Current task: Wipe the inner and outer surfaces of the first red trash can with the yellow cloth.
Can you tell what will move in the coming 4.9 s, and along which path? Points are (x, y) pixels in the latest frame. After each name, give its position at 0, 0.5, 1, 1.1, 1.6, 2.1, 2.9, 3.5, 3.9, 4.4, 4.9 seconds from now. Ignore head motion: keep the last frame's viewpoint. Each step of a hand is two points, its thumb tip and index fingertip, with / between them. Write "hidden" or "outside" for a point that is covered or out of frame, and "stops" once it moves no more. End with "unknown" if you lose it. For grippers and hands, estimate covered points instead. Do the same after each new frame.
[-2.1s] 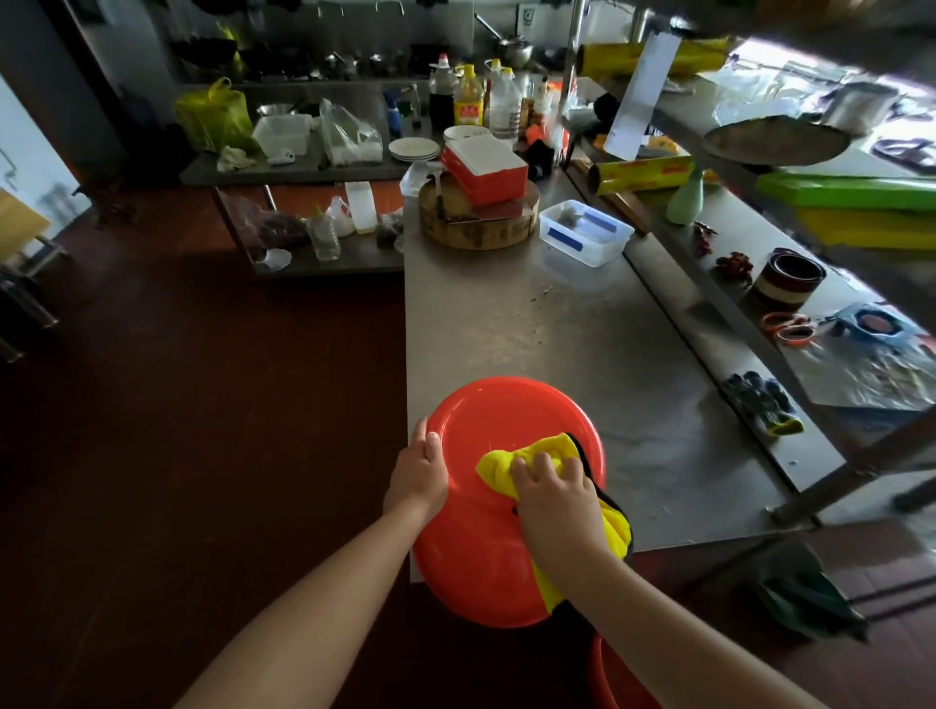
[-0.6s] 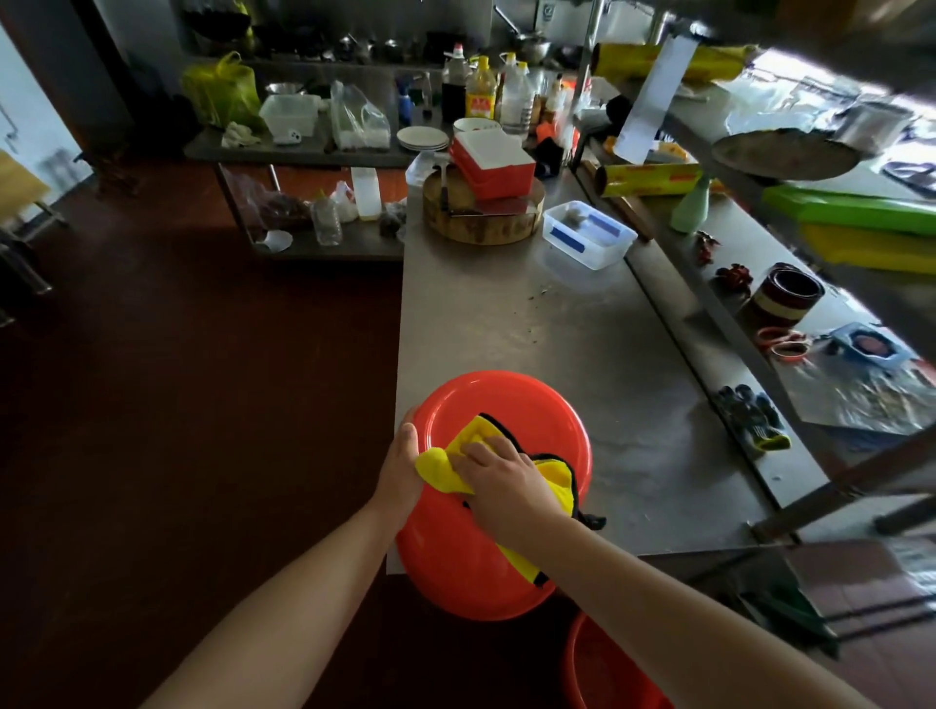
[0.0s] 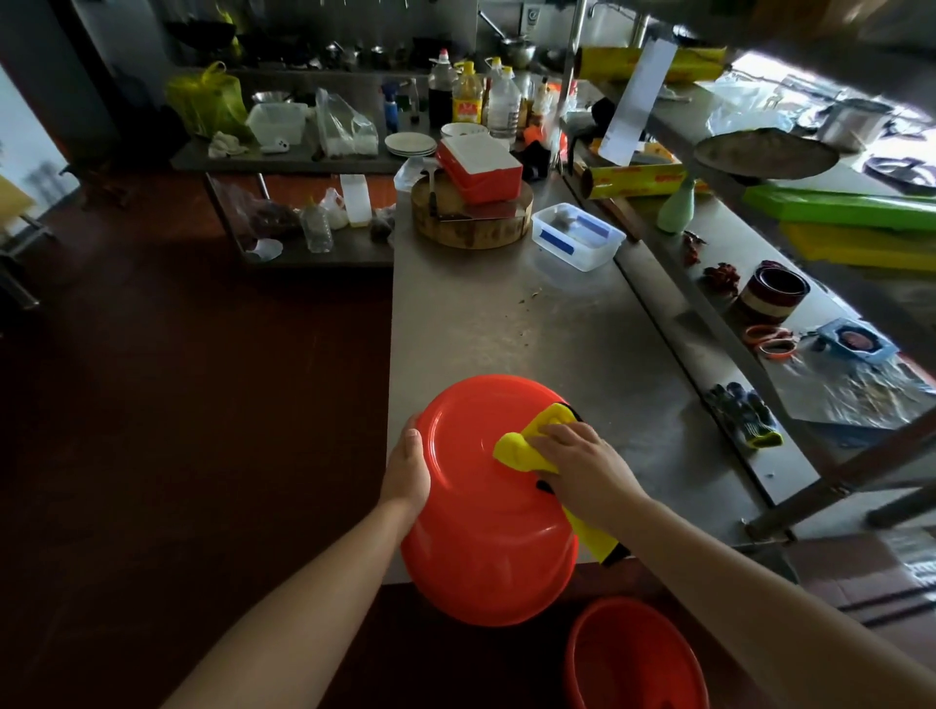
red plastic bucket: (490, 497) (489, 504) (490, 509) (491, 508) (513, 493) stops
yellow cloth with black trim: (556, 468) (496, 419) (505, 429) (512, 429) (581, 423) (664, 452) (723, 529) (709, 542) (724, 558) (743, 535) (749, 503)
left hand: (410, 427)/(425, 416) (409, 426)/(421, 409) (413, 425)/(412, 412) (414, 423)/(411, 409) (546, 393)/(535, 339) (637, 442)/(627, 413) (682, 506)/(677, 479) (683, 533)/(681, 498) (699, 529)/(711, 511) (739, 515)/(745, 510) (739, 466)/(747, 460)
right hand: (535, 480)/(525, 432) (468, 430)/(452, 390) (480, 414)/(475, 381) (487, 412)/(483, 379) (586, 391)/(578, 374) (673, 445)/(665, 407) (742, 510)/(766, 465) (753, 551)/(763, 525) (785, 581)/(756, 522) (797, 528)/(780, 521) (794, 497)/(782, 490)

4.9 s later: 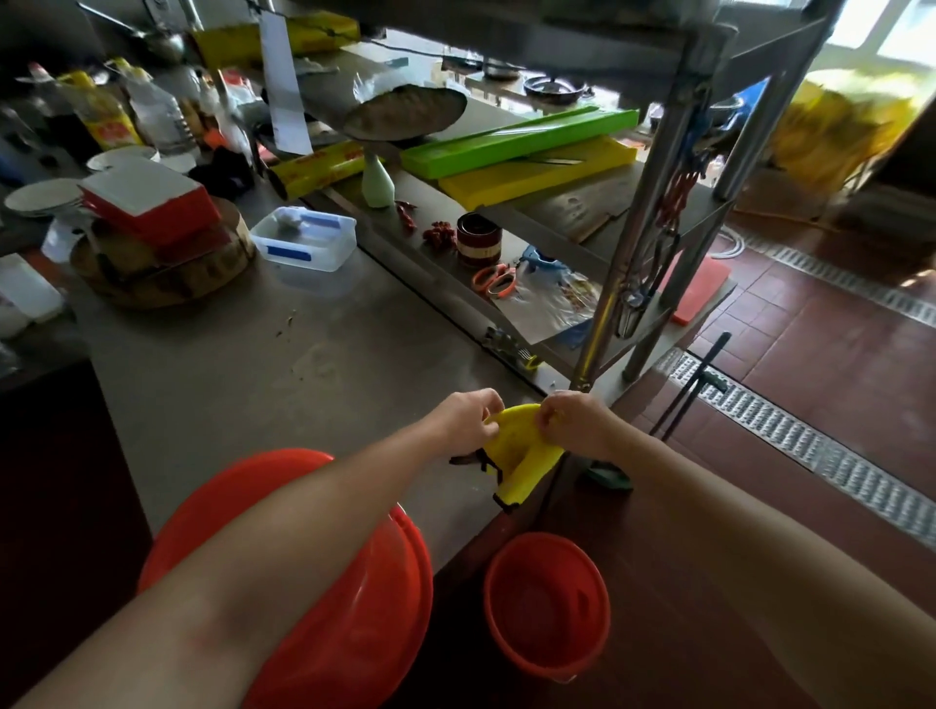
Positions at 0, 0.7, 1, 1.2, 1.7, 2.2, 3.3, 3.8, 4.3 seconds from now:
red plastic bucket: (307, 585) (307, 585) (307, 585) (307, 585) (307, 585) (307, 585) (307, 585) (307, 585) (332, 586)
yellow cloth with black trim: (519, 450) (525, 439) (533, 446) (523, 471) (539, 444) (493, 438) (462, 415) (472, 473) (479, 483)
left hand: (498, 423)/(503, 412) (491, 413)/(503, 402) (501, 428)/(527, 395) (521, 450)/(539, 429) (486, 428)/(476, 416) (480, 425)/(473, 428) (435, 432)/(433, 411) (471, 514)/(458, 489) (325, 444)/(298, 431)
right hand: (546, 425)/(538, 422) (543, 410)/(531, 381) (547, 417)/(526, 383) (563, 414)/(546, 389) (612, 428)/(626, 438) (513, 427)/(514, 433) (507, 422)/(489, 413) (520, 488)/(503, 473) (383, 420)/(379, 405)

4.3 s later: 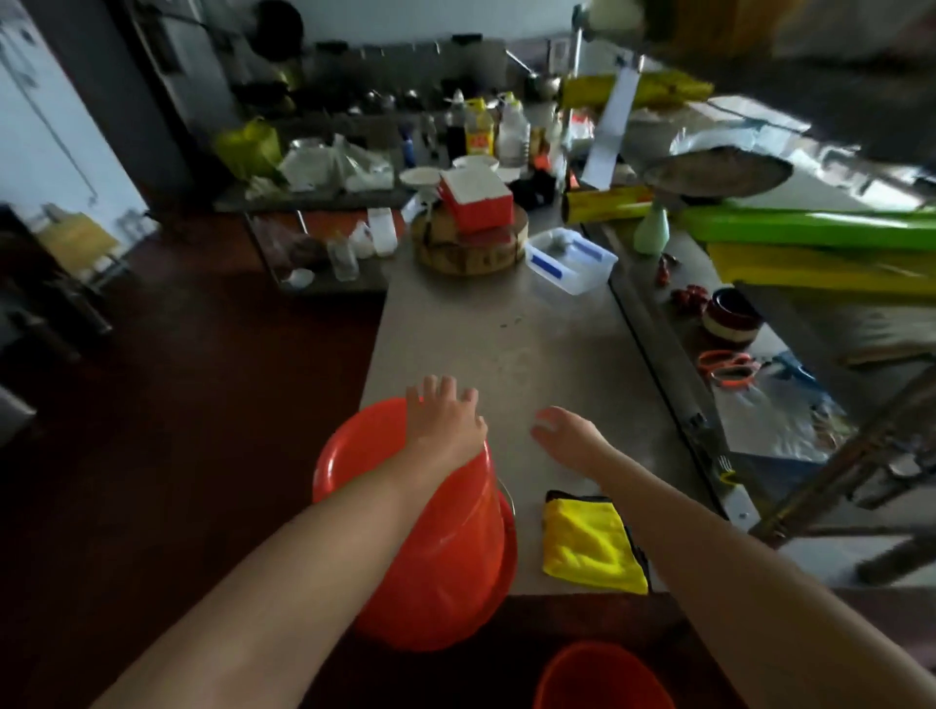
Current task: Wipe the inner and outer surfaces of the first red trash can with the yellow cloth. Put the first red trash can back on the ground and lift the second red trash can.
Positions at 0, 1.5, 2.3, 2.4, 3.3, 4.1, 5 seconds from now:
red plastic bucket: (424, 526) (362, 622) (355, 586) (352, 600) (354, 610) (349, 597) outside
left hand: (477, 417)/(466, 397) (361, 580)/(295, 512) (349, 616)/(287, 516) (345, 629)/(290, 525) (348, 521)/(352, 484) (384, 470)/(376, 451) outside
right hand: (531, 428)/(537, 415) (421, 592)/(479, 516) (428, 614)/(479, 513) (411, 616)/(465, 528) (381, 534)/(411, 504) (403, 528)/(429, 504) (460, 635)/(475, 676)

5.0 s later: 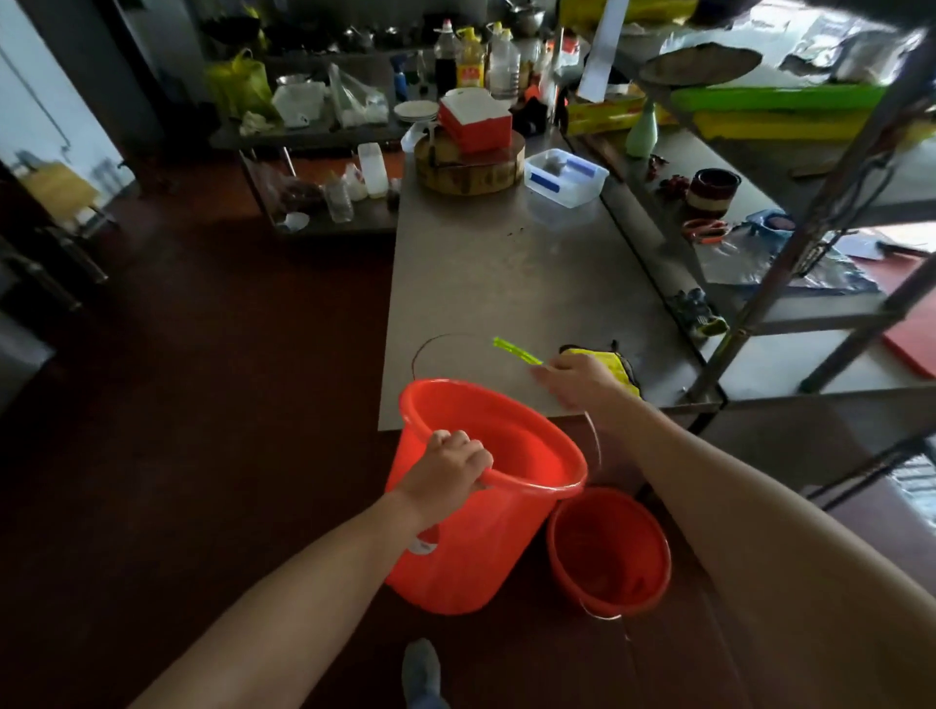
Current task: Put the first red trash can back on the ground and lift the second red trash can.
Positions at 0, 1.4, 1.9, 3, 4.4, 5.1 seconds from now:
red plastic bucket: (475, 494) (489, 550) (483, 547) stops
left hand: (488, 484)/(480, 471) (482, 506)/(481, 503) (476, 534)/(476, 532) (472, 604)/(472, 608) (601, 527)/(588, 508) (560, 491)/(558, 501)
right hand: (531, 367)/(546, 384) (509, 511)/(510, 521) (497, 533)/(493, 536) (523, 605)/(519, 604) (668, 536)/(677, 537) (691, 544)/(669, 567)

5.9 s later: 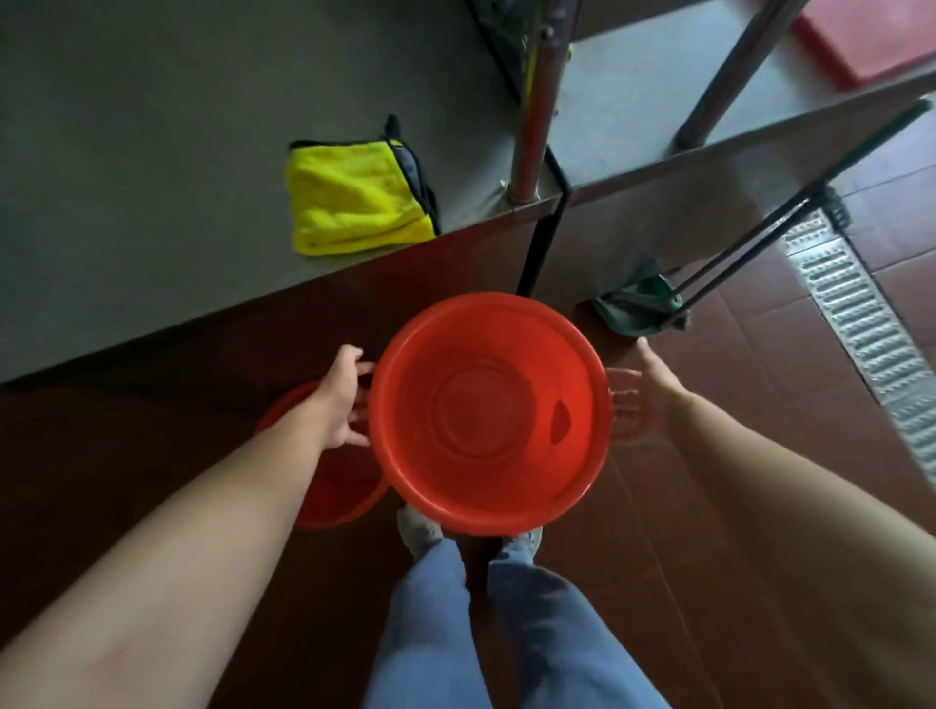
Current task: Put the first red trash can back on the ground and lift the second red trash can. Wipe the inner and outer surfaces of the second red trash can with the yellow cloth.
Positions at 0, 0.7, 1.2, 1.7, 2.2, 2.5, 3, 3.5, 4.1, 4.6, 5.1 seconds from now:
red plastic bucket: (490, 412) (251, 590) outside outside outside outside stops
yellow cloth with black trim: (358, 194) (358, 194) (358, 194) (358, 194) (358, 194) (358, 194) (358, 194) (358, 194) (362, 210) (300, 43) outside
left hand: (356, 353)/(382, 370) outside unknown
right hand: (638, 340)/(593, 381) (501, 323)/(484, 433) unknown

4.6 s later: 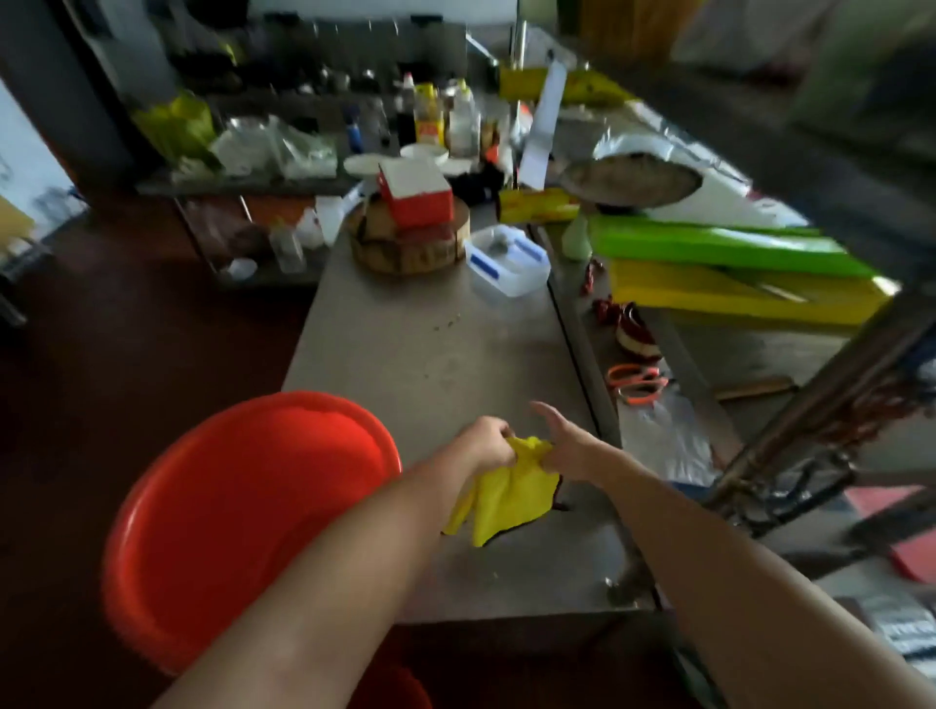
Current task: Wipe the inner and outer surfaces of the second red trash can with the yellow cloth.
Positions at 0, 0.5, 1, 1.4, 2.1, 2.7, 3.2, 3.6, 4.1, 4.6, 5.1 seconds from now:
red plastic bucket: (249, 526) (249, 526) (249, 526) (249, 526) (249, 526) (262, 506) (265, 507) (261, 505) (242, 518) (235, 516) (233, 513)
yellow cloth with black trim: (507, 490) (441, 390) (278, 427) (213, 498) (221, 632) (229, 610) (271, 601) (311, 577) (286, 598) (276, 613) (290, 593)
left hand: (508, 463)/(513, 449) (411, 350)/(427, 326) (222, 399)/(239, 364) (144, 495)/(153, 462) (146, 693)/(176, 591) (177, 608)/(200, 554) (171, 595)/(192, 558) (169, 611)/(200, 547) (138, 601)/(167, 584) (196, 654)/(216, 608) (177, 654)/(209, 594)
right hand: (550, 465)/(535, 417) (452, 365)/(470, 358) (298, 403)/(315, 394) (245, 493)/(228, 454) (268, 647)/(203, 612) (165, 605)/(215, 554) (195, 636)/(226, 572) (261, 622)/(286, 554) (244, 651)/(271, 576) (188, 672)/(219, 596) (216, 657)/(243, 582)

